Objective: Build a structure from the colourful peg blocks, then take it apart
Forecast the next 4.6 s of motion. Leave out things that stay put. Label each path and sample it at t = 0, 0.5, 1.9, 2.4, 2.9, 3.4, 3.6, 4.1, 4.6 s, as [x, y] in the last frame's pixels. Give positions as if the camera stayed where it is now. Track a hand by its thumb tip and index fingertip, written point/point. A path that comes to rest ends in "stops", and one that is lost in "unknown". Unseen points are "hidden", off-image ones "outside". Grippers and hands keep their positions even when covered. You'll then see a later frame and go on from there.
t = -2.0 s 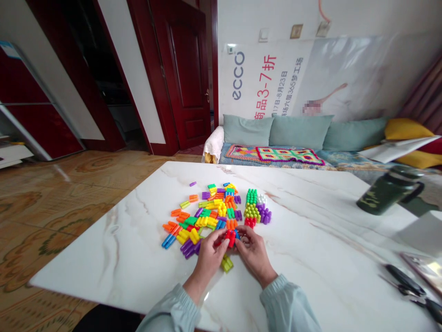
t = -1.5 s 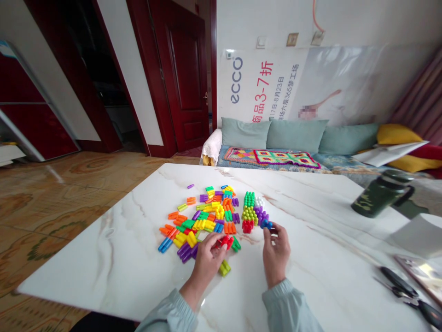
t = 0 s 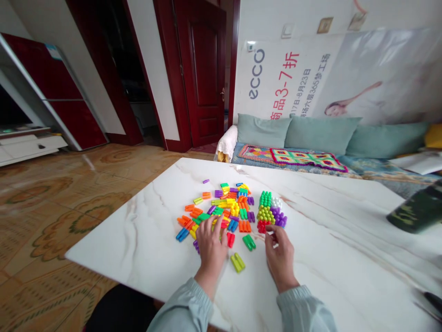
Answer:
blue peg block: [182, 235] [184, 235] [227, 227] [259, 233] [282, 237] [281, 232] [277, 234] stops
left hand: [223, 228]/[224, 218] [182, 239]/[186, 227] [222, 224]/[226, 221] [234, 231]/[240, 229] [233, 230]/[239, 229] [229, 228]/[235, 227] [233, 230]/[236, 227] [236, 235]/[241, 226] [232, 231]/[236, 226]
right hand: [269, 235]/[266, 230] [264, 237]/[260, 234] [241, 221]/[238, 219] [261, 236]/[261, 231] [284, 237]/[286, 234] [279, 233]/[285, 228] [279, 232]/[283, 228] [248, 245]/[246, 239] [249, 244]/[247, 239]

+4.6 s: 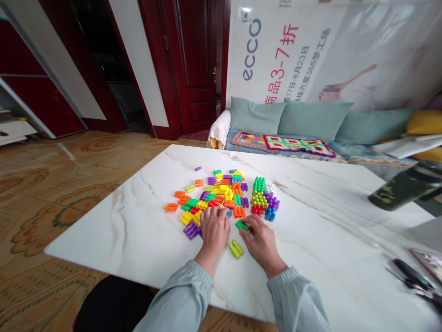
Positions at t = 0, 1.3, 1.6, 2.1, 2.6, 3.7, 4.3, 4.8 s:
blue peg block: [229, 213] [257, 217] [279, 218] [282, 218] [279, 215] stops
green peg block: [242, 225] [243, 226] [243, 226] [243, 226] [243, 226] [235, 218] [241, 223] [246, 225]
left hand: [226, 216]/[230, 211] [237, 222]/[239, 221] [233, 219]/[237, 218] [233, 219]/[236, 219] [234, 219]/[238, 220] [226, 226]/[235, 224] [235, 224]/[239, 221] [235, 226]/[238, 227]
right hand: [242, 228]/[241, 223] [258, 221]/[259, 217] [278, 219]/[279, 217] [287, 219]/[286, 216] [281, 215]/[280, 212] [247, 222]/[245, 224] [241, 227]/[237, 223] [241, 227]/[241, 224]

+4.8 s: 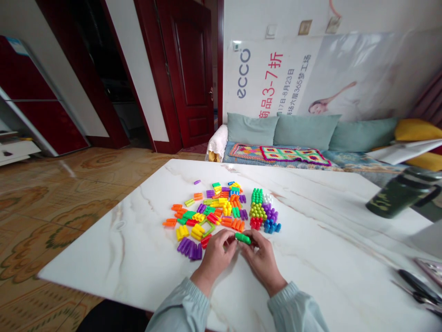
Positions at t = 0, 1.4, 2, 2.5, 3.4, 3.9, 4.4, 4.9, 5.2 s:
green peg block: [243, 239] [230, 240] [230, 240] [230, 240] [230, 240] [230, 240] [230, 240] [228, 240] [223, 235]
orange peg block: hidden [218, 214] [219, 211] [218, 212] [237, 234] [231, 236] [225, 234] hidden hidden
green peg block: hidden hidden hidden [215, 215] [225, 237] [214, 220] stops
left hand: [235, 241]/[238, 241] [214, 224]/[215, 206] [218, 220]/[216, 207] [218, 218]/[222, 210] [232, 238]/[231, 230] [211, 220]/[216, 214] [234, 259]/[236, 240] [228, 241]/[231, 235] [214, 218]/[219, 217]
right hand: [241, 241]/[240, 238] [241, 245]/[235, 239] [240, 244]/[235, 241] [240, 243]/[236, 232] [241, 238]/[240, 241] [242, 240]/[239, 227] [249, 237]/[247, 228] [245, 239]/[242, 225] [245, 240]/[242, 228]

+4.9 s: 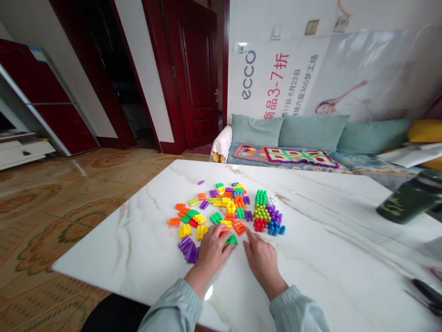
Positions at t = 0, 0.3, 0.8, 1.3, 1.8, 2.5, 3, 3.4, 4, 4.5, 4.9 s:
blue peg block: hidden hidden hidden hidden [222, 194] [244, 235] [248, 231] [236, 237] [244, 238] stops
yellow peg block: hidden hidden hidden hidden [216, 201] [231, 234] [236, 228] [222, 233] [217, 229] [220, 230] [209, 227]
left hand: [231, 242]/[234, 236] [218, 219]/[223, 217] [223, 211]/[226, 198] [221, 209]/[222, 200] [220, 205]/[218, 199] [229, 235]/[233, 230] [223, 230]/[229, 226] [232, 238]/[231, 231] [226, 229]/[228, 234] [227, 229]/[227, 234] [217, 222]/[218, 226]
right hand: [248, 241]/[245, 227] [248, 242]/[245, 229] [248, 242]/[245, 230] [249, 242]/[245, 230] [249, 242]/[245, 230] [242, 238]/[243, 225] [247, 230]/[244, 231] [230, 237]/[232, 236] [230, 238]/[234, 232] [227, 240]/[226, 240] [232, 235]/[232, 243]

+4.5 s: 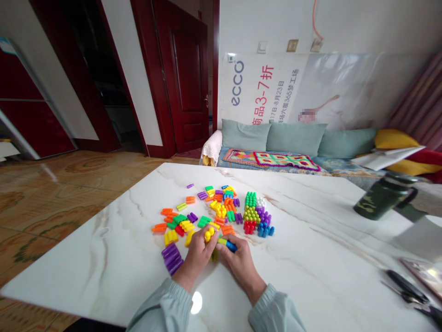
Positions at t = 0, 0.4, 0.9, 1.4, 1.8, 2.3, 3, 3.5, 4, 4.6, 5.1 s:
blue peg block: [231, 246] [235, 245] [234, 242] [233, 242] [235, 243] [231, 235] [234, 257] stops
yellow peg block: [209, 234] [197, 231] [208, 235] [209, 237] [201, 231] [201, 228] hidden hidden [208, 244] stops
lime green peg block: [222, 242] [226, 240] [222, 234] [222, 236] [211, 223] [211, 219] hidden hidden hidden hidden hidden
red peg block: hidden hidden hidden hidden hidden hidden [192, 238] [192, 238] [192, 238] [198, 229] [219, 228]
left hand: [217, 232]/[217, 238] [206, 226]/[207, 230] [211, 232]/[217, 226] [211, 233]/[220, 225] [212, 225]/[211, 216] [191, 215]/[209, 208] [234, 257]/[233, 234] [228, 246]/[223, 219] [186, 235]/[197, 231] [199, 234]/[201, 235] [221, 224]/[219, 229]
right hand: [216, 244]/[216, 244] [222, 239]/[222, 247] [224, 236]/[221, 231] [223, 237]/[220, 234] [230, 230]/[227, 226] [257, 221]/[233, 214] [252, 232]/[235, 237] [241, 229]/[230, 238] [242, 228]/[229, 237] [240, 228]/[228, 238] [222, 238]/[222, 232]

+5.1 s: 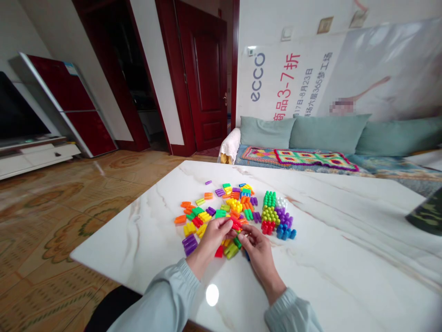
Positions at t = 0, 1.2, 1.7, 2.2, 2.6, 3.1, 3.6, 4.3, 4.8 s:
red peg block: [235, 224] [275, 239] [273, 237] [271, 234] stops
red peg block: [198, 221] [198, 221] [198, 221] [198, 221] [198, 221] [198, 221] [200, 222] [203, 226] [217, 215]
purple peg block: [191, 250] [191, 250] [191, 250] [191, 250] [191, 250] [191, 250] [191, 250] [194, 264] [194, 265]
left hand: [237, 220]/[235, 226] [238, 240]/[243, 242] [238, 241]/[243, 244] [238, 241]/[243, 243] [238, 241]/[244, 243] [212, 228]/[220, 224] [199, 225]/[204, 221] [198, 231]/[209, 221] [220, 220]/[222, 216]
right hand: [238, 234]/[239, 229] [281, 242]/[276, 236] [277, 241]/[275, 239] [274, 239]/[275, 235] [275, 239]/[276, 234] [256, 239]/[255, 241] [254, 239]/[252, 242] [251, 239]/[250, 245] [250, 241]/[248, 243]

